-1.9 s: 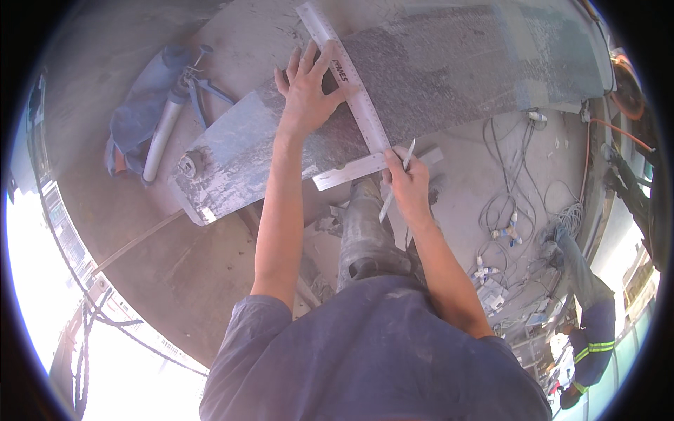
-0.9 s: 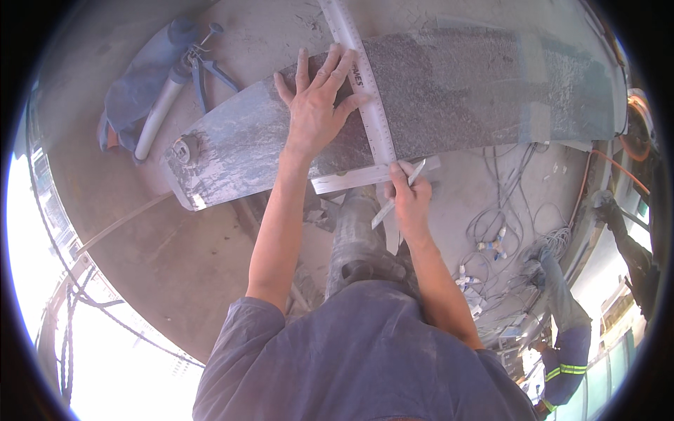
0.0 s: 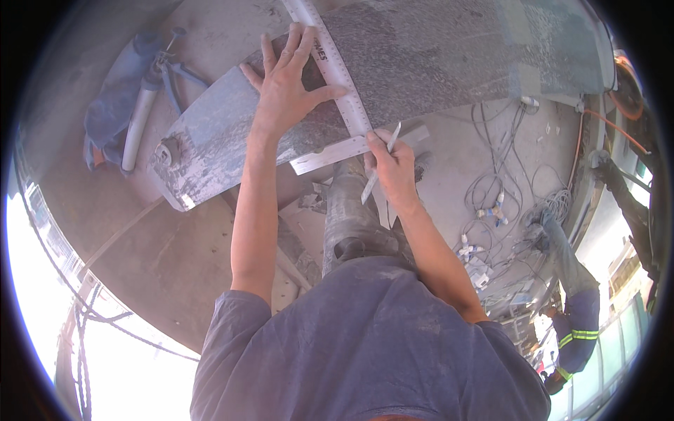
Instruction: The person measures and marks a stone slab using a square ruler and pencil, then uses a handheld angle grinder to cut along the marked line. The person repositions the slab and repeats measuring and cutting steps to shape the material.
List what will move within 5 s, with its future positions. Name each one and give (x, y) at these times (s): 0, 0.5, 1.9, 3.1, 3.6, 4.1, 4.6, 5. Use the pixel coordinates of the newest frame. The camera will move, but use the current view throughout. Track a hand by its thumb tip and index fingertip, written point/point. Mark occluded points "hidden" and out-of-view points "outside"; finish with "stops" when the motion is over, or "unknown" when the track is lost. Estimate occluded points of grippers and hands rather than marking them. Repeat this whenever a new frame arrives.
metal L-shaped square ruler: (343, 86) (343, 86) (343, 80) (348, 84) (351, 91) (346, 93) (346, 120) (330, 128)
thin pointed metal marking tool: (380, 164) (382, 163) (395, 110) (400, 116) (400, 83) (426, 232) (391, 197) (469, 226)
left hand: (345, 96)/(314, 33) (346, 94)/(316, 32) (335, 85)/(319, 30) (342, 82)/(319, 24) (342, 80)/(318, 23) (334, 77)/(312, 20) (319, 114)/(335, 73) (270, 114)/(273, 97)
right hand: (370, 135)/(362, 150) (371, 136)/(363, 147) (347, 48)/(357, 44) (362, 60)/(365, 43) (337, 43)/(346, 38) (404, 209)/(414, 201) (369, 170)/(379, 155) (467, 198)/(466, 180)

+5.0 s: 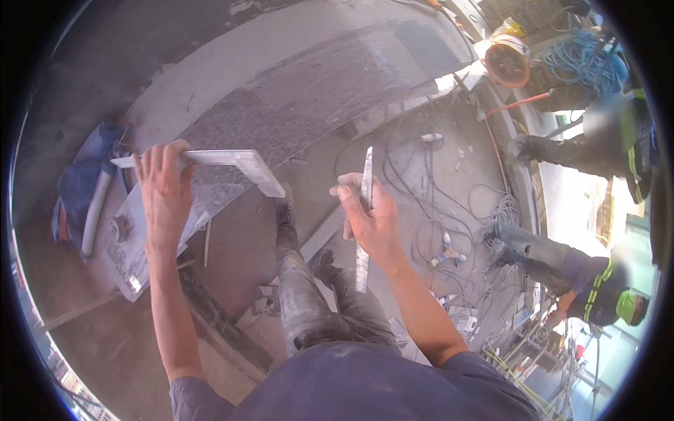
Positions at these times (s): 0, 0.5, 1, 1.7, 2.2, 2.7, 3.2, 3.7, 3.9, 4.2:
metal L-shaped square ruler: (216, 158) (178, 45) (167, 59) stops
thin pointed metal marking tool: (364, 219) (348, 217) (345, 213) (381, 237) (383, 243) (294, 241) (186, 275) (200, 238) (205, 235) (226, 215)
long dark gray stone slab: (295, 111) (295, 111) (295, 111) (295, 111) (295, 111) (228, 143) (232, 141) (232, 143) (237, 143) (238, 140)
left hand: (184, 166)/(184, 147) (171, 61)/(153, 57) (172, 70)/(145, 61) (177, 251)/(181, 249) (166, 286)/(172, 272) (128, 286)/(134, 280) (124, 262)/(129, 262) (119, 250)/(134, 258) (118, 255)/(132, 263) (112, 257)/(126, 260)
right hand: (344, 190)/(343, 182) (337, 210)/(334, 213) (332, 195)/(330, 204) (363, 216)/(360, 221) (358, 225)/(354, 226) (262, 233)/(265, 233) (203, 226)/(192, 228) (194, 226)/(190, 220) (195, 222)/(190, 217) (215, 203)/(212, 199)

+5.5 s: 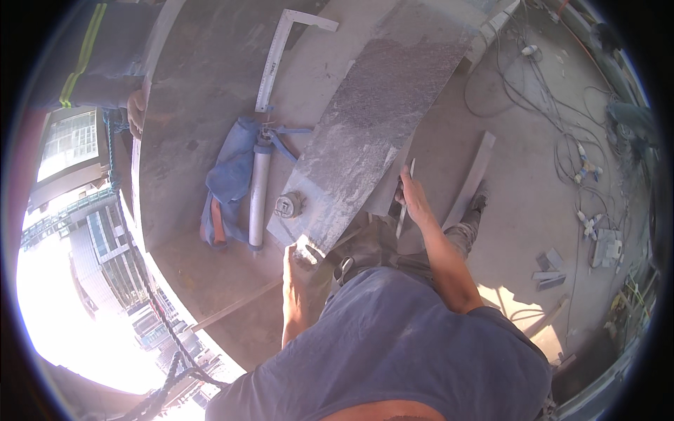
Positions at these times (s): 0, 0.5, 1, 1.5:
thin pointed metal marking tool: (405, 198) (380, 184) (416, 158) (409, 137)
long dark gray stone slab: (379, 105) (387, 94) (390, 90) (387, 84)
right hand: (405, 164)/(398, 184) (364, 174)/(362, 184) (400, 134)/(409, 139) (405, 142)/(413, 141)

